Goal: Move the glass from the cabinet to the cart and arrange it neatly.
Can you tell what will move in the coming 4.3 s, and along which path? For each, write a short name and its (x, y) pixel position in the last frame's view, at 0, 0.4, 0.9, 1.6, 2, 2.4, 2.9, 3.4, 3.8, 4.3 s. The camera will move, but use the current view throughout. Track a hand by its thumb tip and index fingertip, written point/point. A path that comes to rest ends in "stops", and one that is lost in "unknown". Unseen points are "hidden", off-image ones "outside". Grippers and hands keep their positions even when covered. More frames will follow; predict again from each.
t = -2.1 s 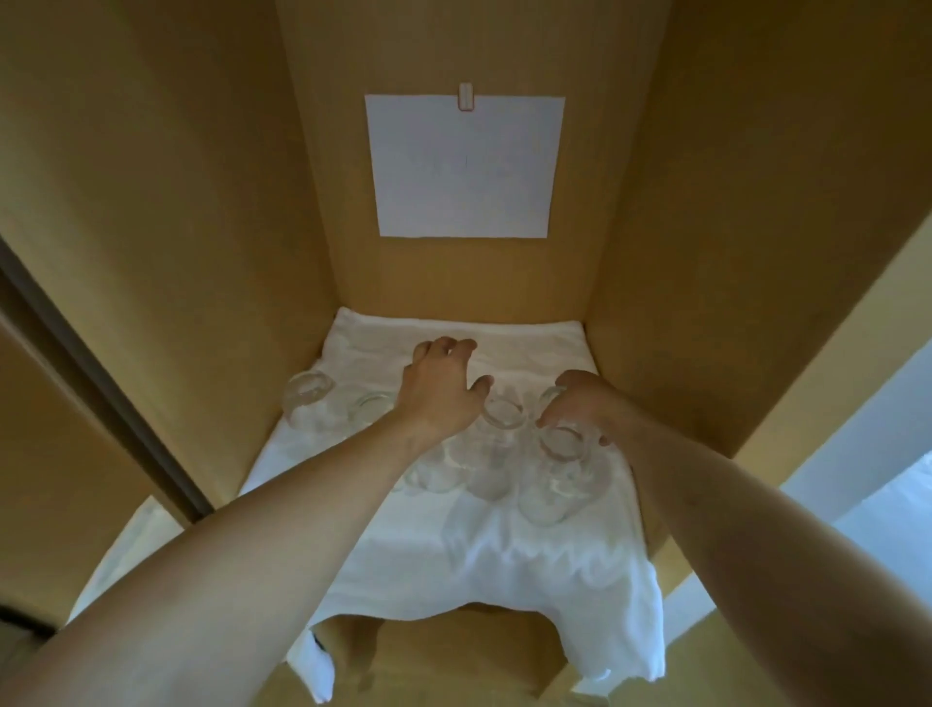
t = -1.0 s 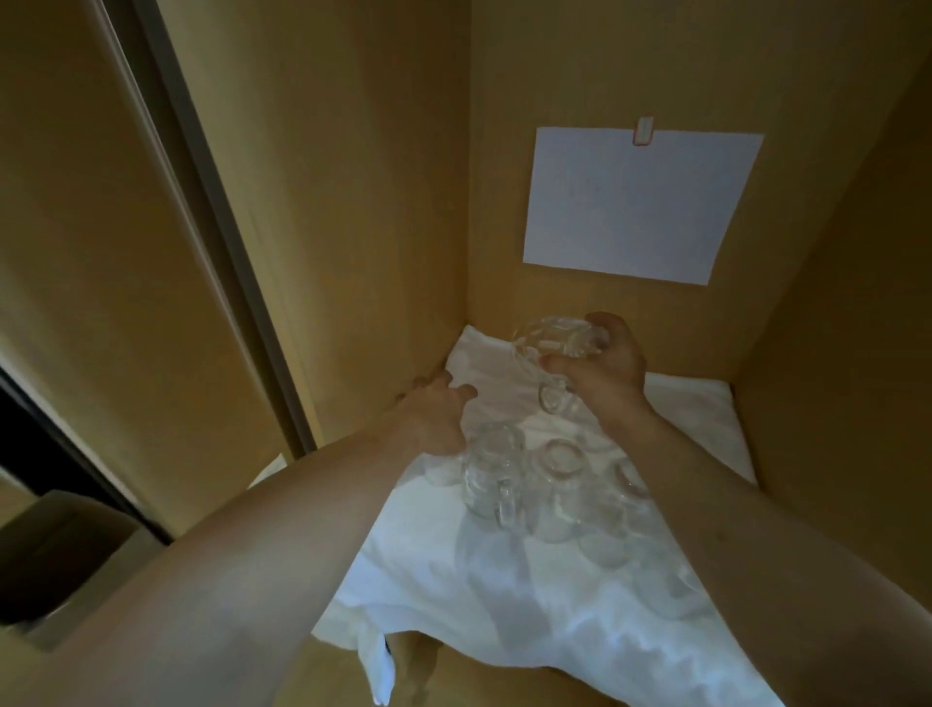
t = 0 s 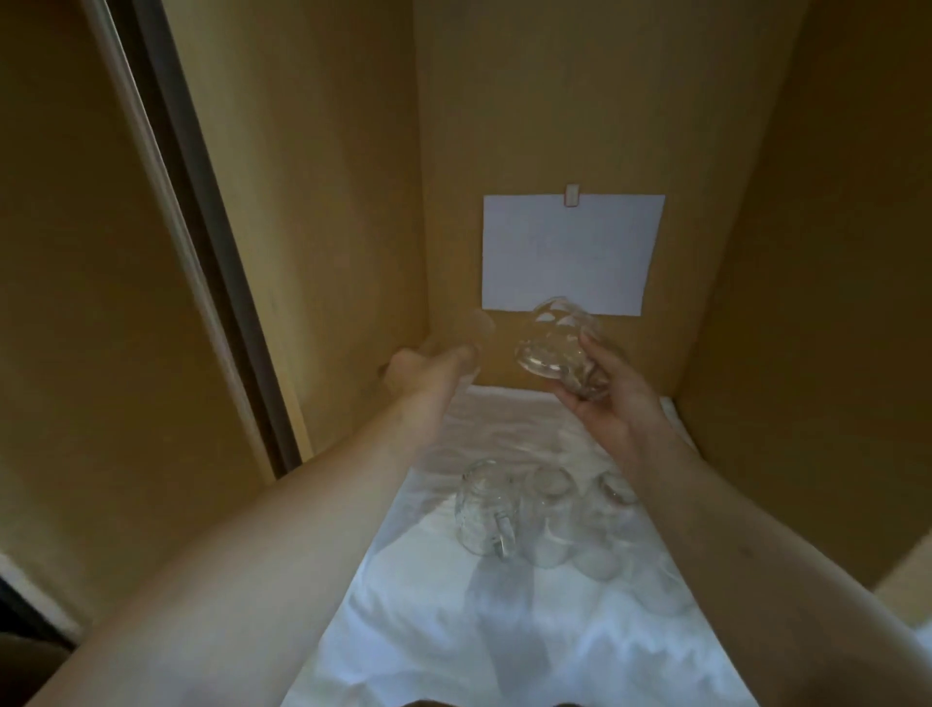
dimpled glass mug: (561, 346) (609, 404) outside hidden hidden hidden hidden hidden hidden hidden
tall smooth glass tumbler: (457, 350) (456, 338) (797, 475) hidden hidden hidden hidden hidden hidden hidden
left hand: (478, 343)/(446, 356) (485, 321)/(466, 349) (924, 524)/(797, 416) unknown
right hand: (574, 339)/(573, 334) (646, 388)/(629, 386) outside unknown

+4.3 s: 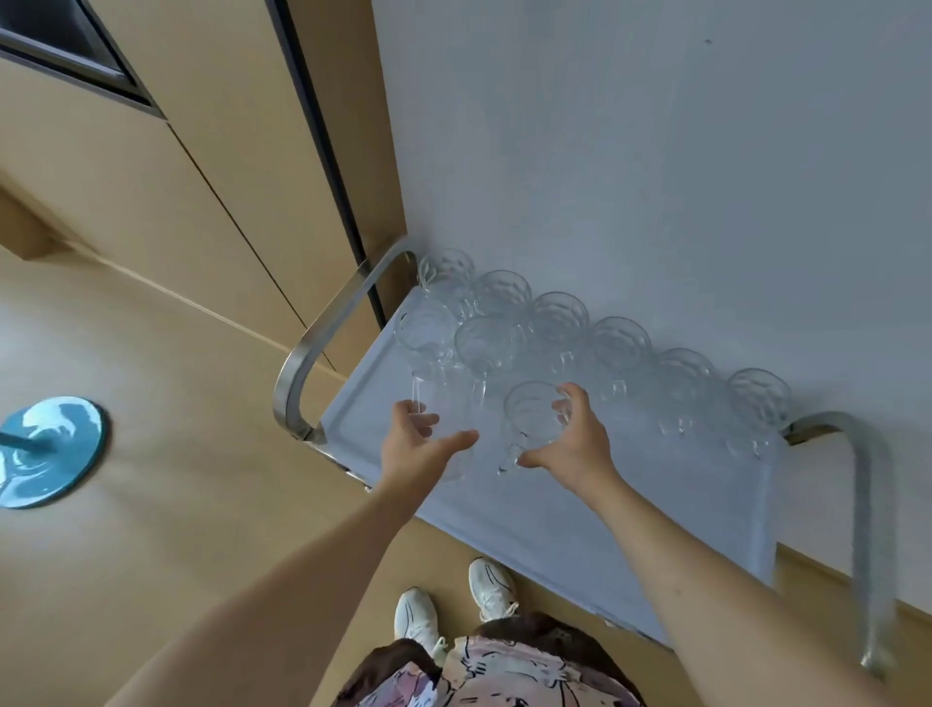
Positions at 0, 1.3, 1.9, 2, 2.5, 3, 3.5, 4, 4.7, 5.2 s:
dimpled glass mug: (534, 423) (540, 391) (543, 383) (543, 381) stops
tall smooth glass tumbler: (443, 420) (451, 411) (444, 406) (440, 406) (427, 403) (351, 454) (335, 562) (415, 589) (460, 513) (496, 485)
left hand: (478, 428)/(426, 405) (486, 442)/(442, 411) (478, 437)/(433, 408) (474, 436)/(429, 406) (462, 435)/(416, 404) (380, 500)/(346, 445) (361, 612)/(331, 549) (435, 628)/(411, 574) (478, 531)/(457, 494) (512, 502)/(492, 465)
right hand: (514, 461)/(554, 389) (524, 414)/(555, 354) (466, 364)/(494, 316) (458, 370)/(485, 316) (491, 377)/(480, 326) (439, 489)/(471, 428) (416, 605)/(454, 542) (467, 627)/(492, 579) (498, 533)/(523, 509) (510, 513)/(542, 491)

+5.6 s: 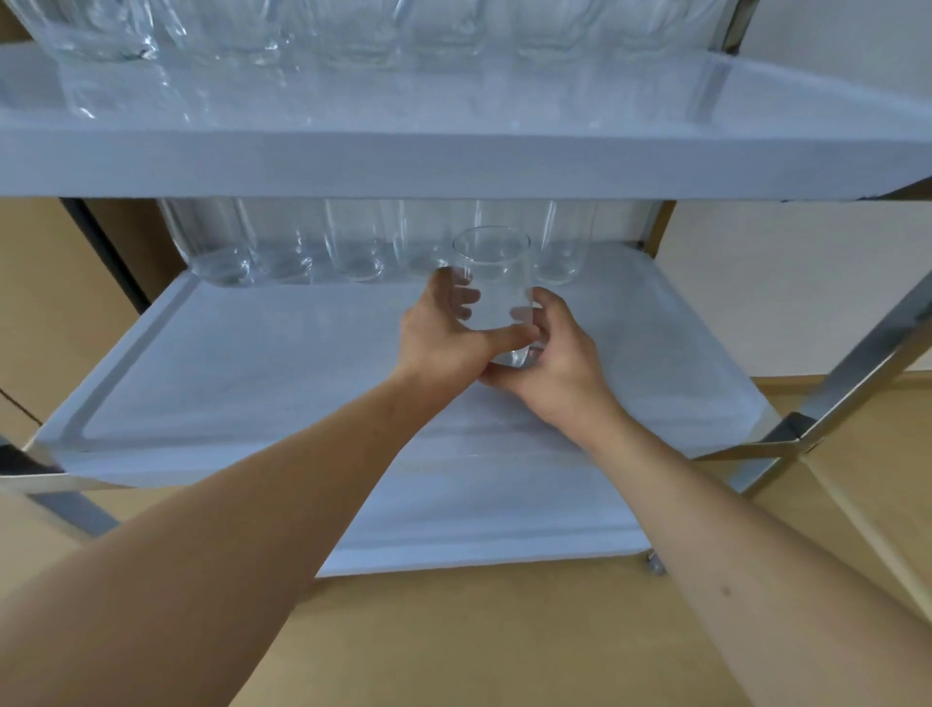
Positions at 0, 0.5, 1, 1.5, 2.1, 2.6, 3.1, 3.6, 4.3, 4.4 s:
tall smooth glass tumbler: (494, 296) (597, 280) (627, 240) (628, 229) (622, 228) hidden hidden hidden hidden hidden
left hand: (532, 328)/(472, 280) (469, 339)/(451, 306) (476, 357)/(465, 331) (478, 353)/(463, 340) (480, 353)/(464, 338) (495, 364)/(467, 335) outside/(813, 173) unknown
right hand: (467, 370)/(520, 293) (566, 319)/(616, 276) (595, 270)/(642, 247) (595, 253)/(635, 230) (601, 296)/(639, 276) (586, 374)/(615, 345) outside unknown

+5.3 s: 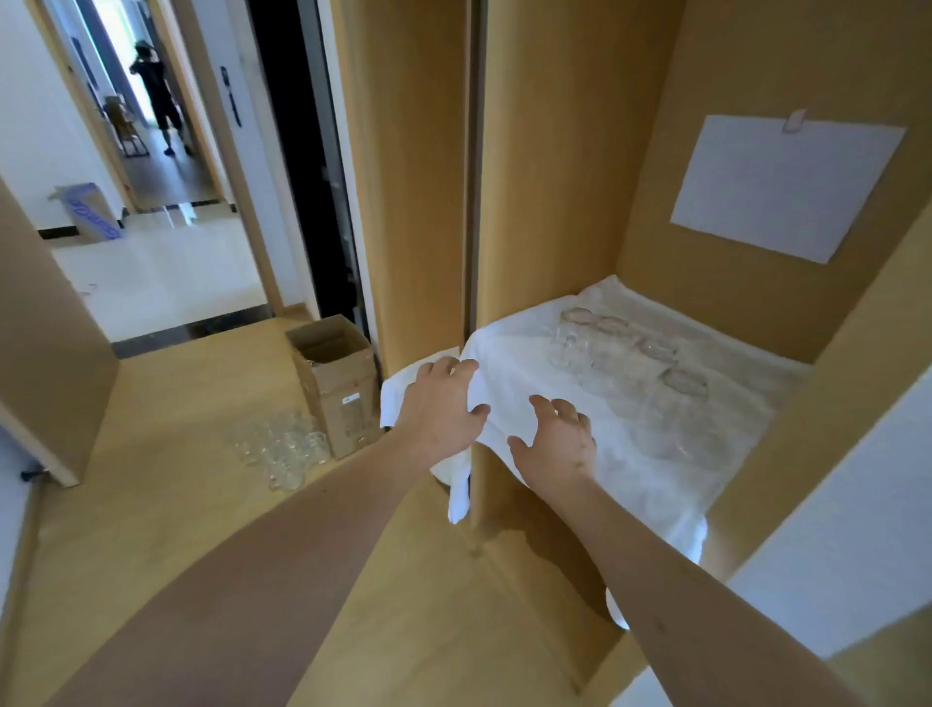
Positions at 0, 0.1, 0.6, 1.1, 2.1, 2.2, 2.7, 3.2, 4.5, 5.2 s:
dimpled glass mug with red sticker: (574, 340) (574, 340) (574, 340) (579, 343) (573, 272) (572, 250) (572, 241) (654, 335) hidden hidden
tall smooth glass tumbler: (607, 350) (607, 350) (607, 350) (610, 351) (618, 291) (630, 276) (613, 293) (723, 495) hidden hidden
left hand: (484, 402)/(471, 361) (507, 384)/(496, 346) (546, 329)/(549, 299) (561, 339)/(595, 299) (558, 279)/(568, 242) (562, 261)/(557, 223) (543, 216)/(563, 236) (610, 283)/(651, 330) unknown
right hand: (513, 434)/(534, 396) (531, 418)/(553, 382) (570, 337)/(601, 314) (583, 352)/(602, 318) (587, 296)/(633, 262) (594, 273)/(652, 254) (565, 245)/(618, 310) (644, 424)/(682, 505) unknown

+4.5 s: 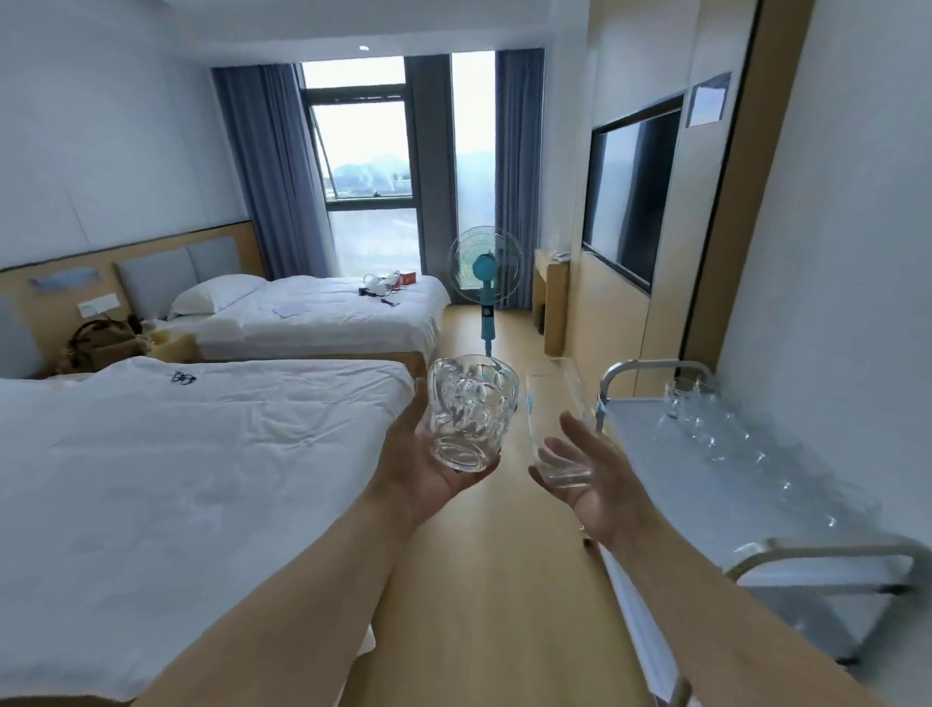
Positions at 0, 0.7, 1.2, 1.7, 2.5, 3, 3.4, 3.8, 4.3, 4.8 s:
dimpled glass mug with red sticker: (470, 411) (594, 375) (653, 385) (677, 401) (737, 458) stops
tall smooth glass tumbler: (559, 423) (657, 387) (701, 394) (721, 419) (768, 466) (764, 471) (762, 466) (762, 467) (760, 464) (728, 449)
left hand: (442, 383)/(481, 398) (595, 358)/(607, 371) (664, 371)/(662, 375) (681, 392)/(687, 388) (722, 459)/(747, 435) (726, 462)/(751, 436) (732, 465)/(751, 437) (736, 465)/(744, 433) (732, 466)/(750, 431) (705, 433)/(715, 414)
right hand: (553, 417)/(548, 430) (649, 381)/(652, 396) (690, 386)/(701, 397) (704, 402)/(730, 425) (733, 456)/(777, 470) (729, 460)/(771, 478) (729, 457)/(771, 472) (728, 458)/(770, 471) (725, 456)/(769, 469) (696, 443)/(737, 453)

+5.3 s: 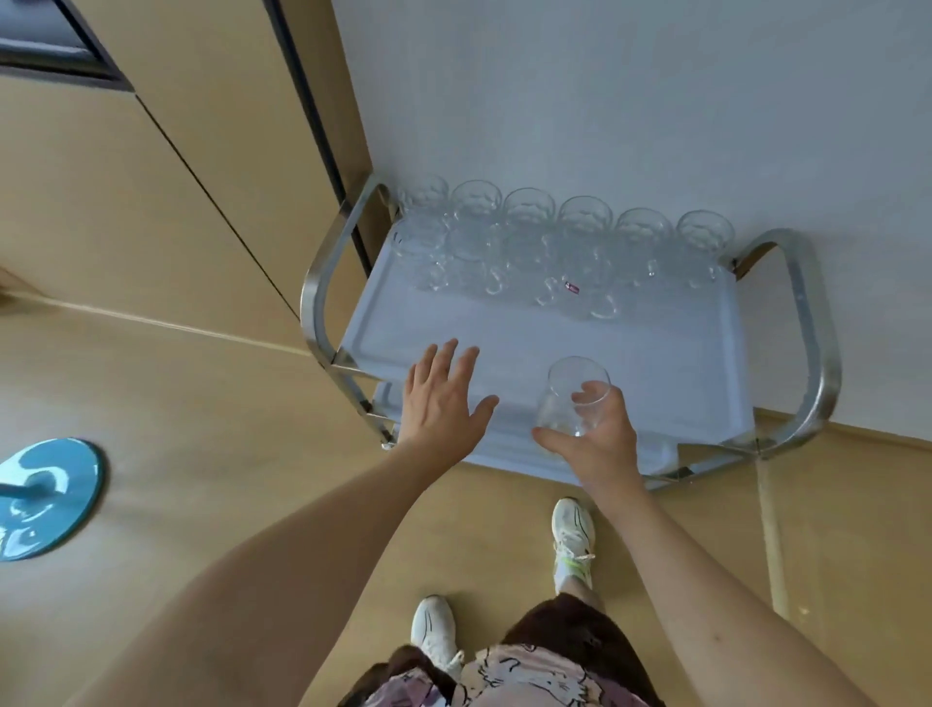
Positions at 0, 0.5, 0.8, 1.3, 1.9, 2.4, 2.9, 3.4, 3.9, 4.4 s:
tall smooth glass tumbler: (572, 401) (565, 471) (548, 480) (476, 456) (439, 407) (419, 368) (409, 362) (413, 366) (413, 366) hidden
left hand: (491, 392)/(468, 347) (502, 461)/(485, 425) (507, 473)/(490, 442) (452, 432)/(438, 410) (422, 377)/(411, 366) (418, 373)/(406, 364) (417, 372)/(406, 367) (416, 374)/(405, 373) (427, 416)/(416, 402) (447, 467)/(430, 435)
right hand: (530, 431)/(576, 388) (536, 498)/(576, 451) (525, 499)/(556, 458) (461, 450)/(484, 414) (428, 383)/(449, 351) (407, 342)/(433, 316) (395, 339)/(424, 309) (419, 360)/(442, 330) (445, 424)/(455, 392) (482, 476)/(499, 429)

